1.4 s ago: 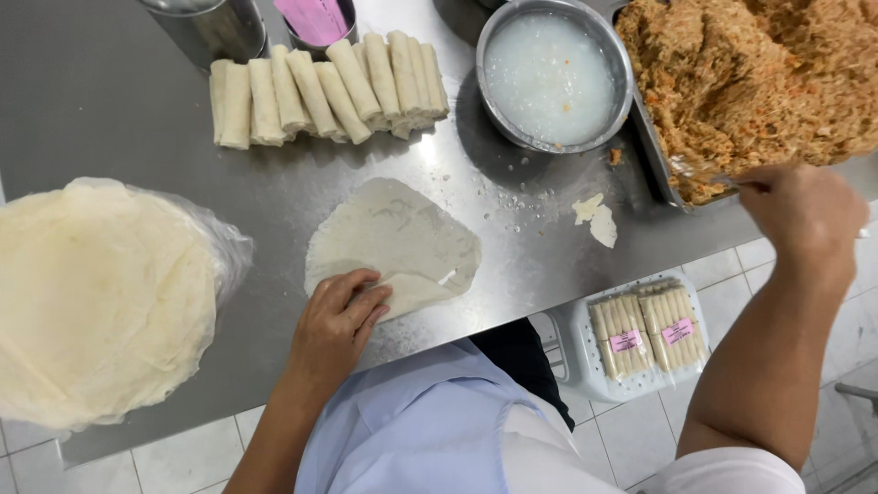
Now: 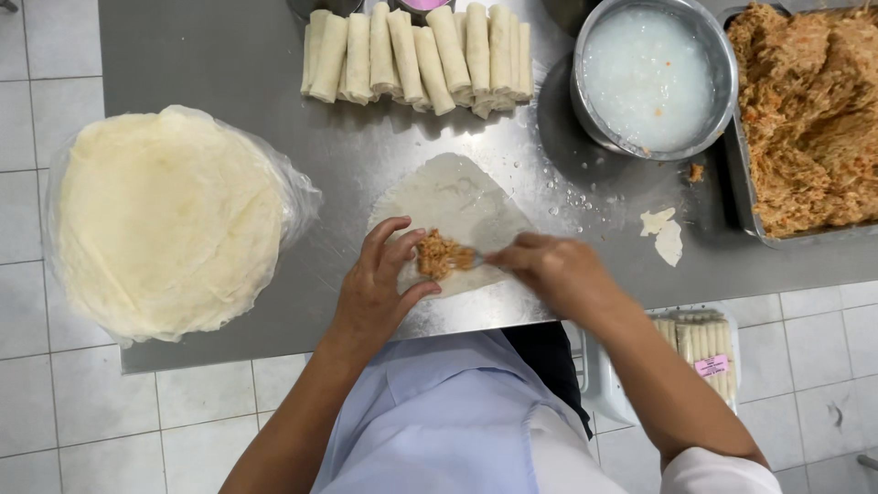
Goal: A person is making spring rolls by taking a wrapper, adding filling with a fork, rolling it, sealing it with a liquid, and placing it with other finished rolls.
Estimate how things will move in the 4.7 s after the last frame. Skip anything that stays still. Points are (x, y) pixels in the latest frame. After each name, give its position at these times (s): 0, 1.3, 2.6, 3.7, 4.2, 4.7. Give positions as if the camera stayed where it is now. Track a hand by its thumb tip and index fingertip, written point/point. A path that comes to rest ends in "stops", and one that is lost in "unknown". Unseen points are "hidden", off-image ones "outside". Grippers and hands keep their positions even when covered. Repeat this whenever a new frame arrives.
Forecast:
metal fork: (483, 258) (506, 197) (772, 220) stops
spring roll wrapper (first roll): (450, 226) (450, 226) (450, 226) (449, 213) (449, 211) (462, 243)
left hand: (439, 282)/(423, 231) (438, 286)/(422, 229) (447, 300)/(443, 288) (436, 253)/(438, 247) (435, 248)/(438, 238) (428, 282)/(429, 278)
right hand: (509, 264)/(489, 262) (542, 205)/(523, 210) (715, 190)/(727, 167) (461, 256)/(465, 227) (450, 247)/(449, 234) (512, 262)/(506, 263)

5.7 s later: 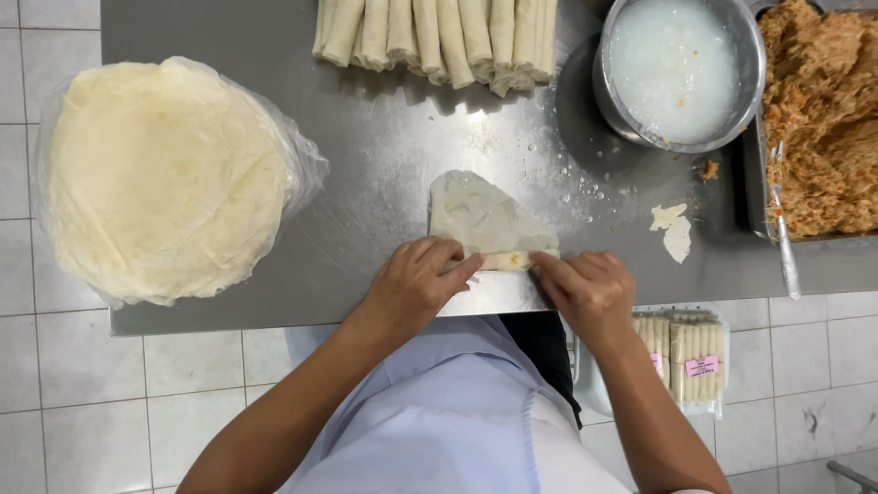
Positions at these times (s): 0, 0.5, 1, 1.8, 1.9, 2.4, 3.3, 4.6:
spring roll wrapper (first roll): (480, 233) (480, 232) (460, 227) (461, 221) (462, 222) (455, 238) stops
left hand: (467, 279)/(480, 257) (458, 273)/(488, 257) (449, 278)/(461, 253) (455, 244)/(459, 235) (458, 254)/(464, 243) (436, 268)/(459, 255) (425, 274)/(430, 260) (436, 276)/(437, 249)
right hand: (543, 265)/(535, 257) (537, 260)/(530, 255) (473, 268)/(475, 248) (476, 240)/(479, 220) (546, 207)/(540, 182) (717, 177)/(781, 154) (658, 144)/(619, 153) (500, 234)/(502, 186)

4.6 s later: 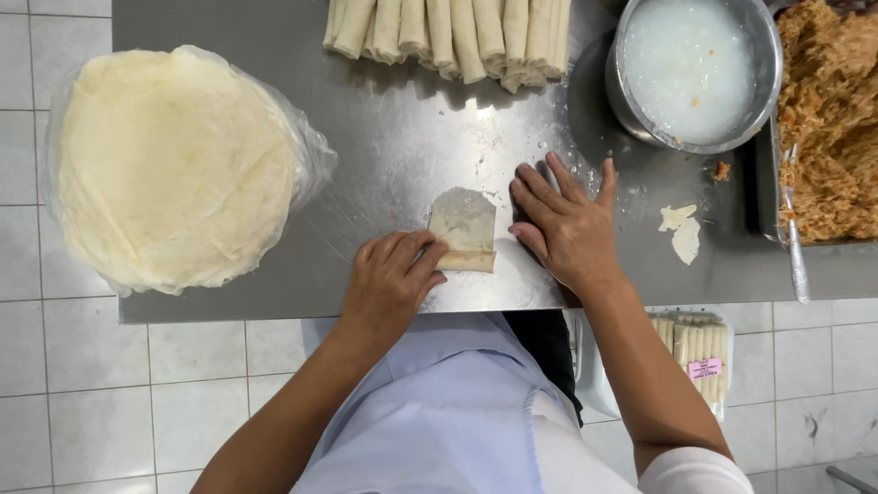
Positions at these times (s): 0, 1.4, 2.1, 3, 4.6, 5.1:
spring roll wrapper (first roll): (462, 242) (465, 199) (456, 216) (411, 84) (360, 15) (360, 15)
left hand: (442, 273)/(444, 246) (438, 201)/(444, 194) (443, 233)/(448, 196) (397, 100)/(393, 56) (288, 242)/(285, 213) (296, 250)/(265, 214)
right hand: (507, 232)/(511, 184) (486, 210)/(486, 197) (463, 247)/(470, 193) (618, 199)/(613, 194) (808, 311)/(843, 245) unknown

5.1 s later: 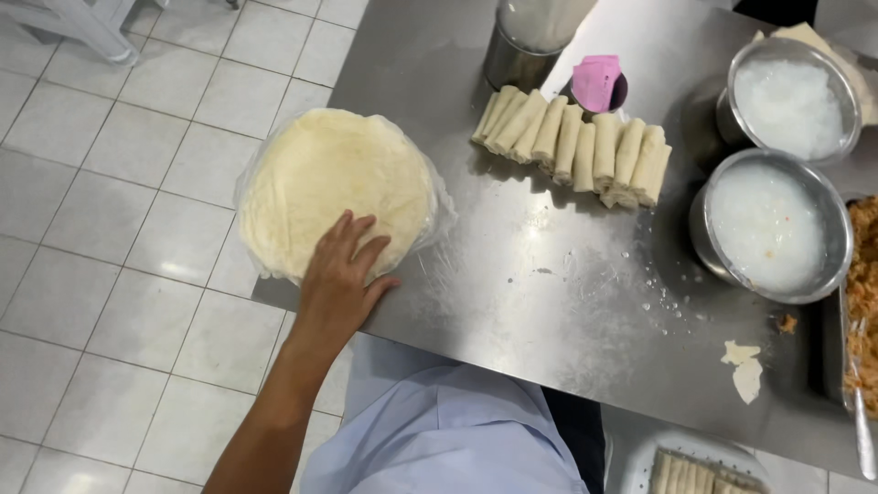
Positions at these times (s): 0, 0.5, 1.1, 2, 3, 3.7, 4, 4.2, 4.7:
spring roll wrapper (second roll): hidden (312, 197) (285, 150) outside (471, 267) (489, 301) (489, 306) (486, 306) (489, 316)
small bunch of wrapper sheets: hidden (312, 197) (285, 150) outside (470, 267) (489, 301) (489, 306) (486, 306) (489, 316)
left hand: (398, 276)/(386, 241) (363, 254)/(334, 195) (255, 187)/(251, 174) outside (410, 316)/(414, 302) (434, 305)/(431, 281) (445, 314)/(444, 284) (458, 320)/(441, 288) (431, 296)/(413, 251)

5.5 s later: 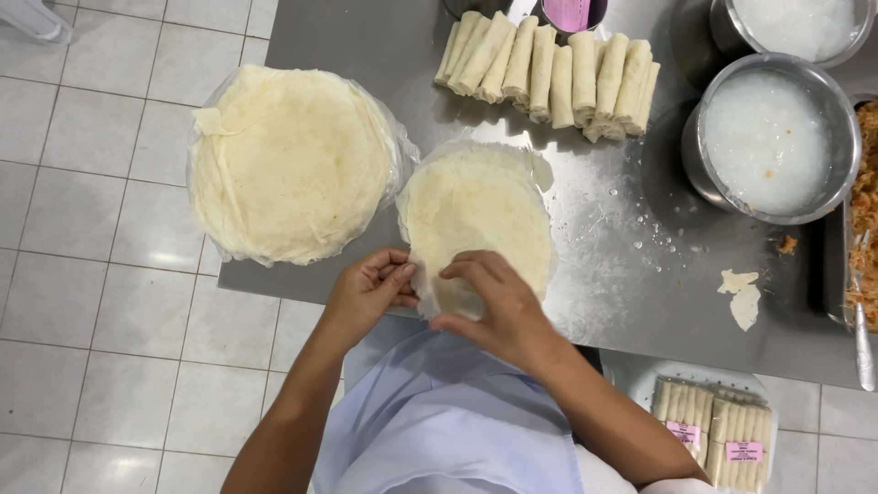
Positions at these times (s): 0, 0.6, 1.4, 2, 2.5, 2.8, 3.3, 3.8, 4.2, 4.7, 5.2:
metal fork: (860, 312) (860, 312) (860, 312) (860, 312) (860, 312) (860, 312) (860, 312) (863, 313) outside outside outside
spring roll wrapper (second roll): (477, 229) (496, 247) (468, 257) (624, 235) (481, 260) (528, 351) (515, 211) (505, 232) stops
small bunch of wrapper sheets: (477, 229) (496, 247) (440, 256) (315, 168) (300, 174) stops
left hand: (410, 268)/(419, 263) (435, 262)/(440, 256) (416, 258)/(405, 229) (240, 152)/(245, 157) (400, 227)/(429, 217) (433, 403)/(478, 310) (475, 267)/(480, 265) (519, 300)/(521, 284) (514, 325)/(535, 286) (503, 312)/(526, 308) (502, 310)/(523, 307)
right hand: (431, 321)/(442, 270) (448, 278)/(455, 252) (519, 249)/(510, 242) (692, 208)/(675, 189) (473, 315)/(460, 307) (566, 368)/(561, 357) (589, 242)/(577, 250) (849, 363)/outside outside outside outside

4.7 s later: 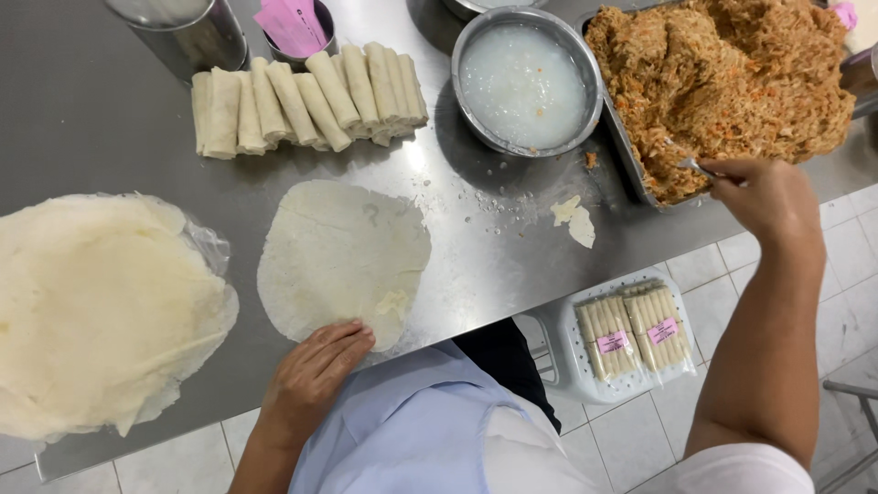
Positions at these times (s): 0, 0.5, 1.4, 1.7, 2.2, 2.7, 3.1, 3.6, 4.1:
metal fork: (711, 173) (728, 158) (472, 229) (411, 262) (523, 184) (675, 156) (588, 183) (587, 169) (653, 204)
spring roll wrapper (second roll): (344, 263) (344, 263) (344, 263) (344, 263) (344, 263) (344, 263) (344, 263) (344, 263) (340, 237)
portion of orange filling: hidden hidden (442, 227) (352, 289) (352, 289) (352, 289) (352, 289) (352, 289) hidden
left hand: (356, 350)/(371, 337) (355, 348)/(368, 338) (351, 347)/(359, 339) (345, 348)/(359, 336) (341, 346)/(354, 344) (358, 349)/(359, 343) (354, 349)/(356, 342) (366, 357)/(362, 338) (331, 255)/(336, 244)
right hand: (723, 182)/(702, 171) (742, 162)/(744, 150) (514, 239)/(493, 222) (448, 248)/(433, 262) (567, 188)/(548, 183) (695, 170)/(689, 158) (617, 195)/(602, 176) (616, 183)/(604, 180) (449, 189)/(445, 185)

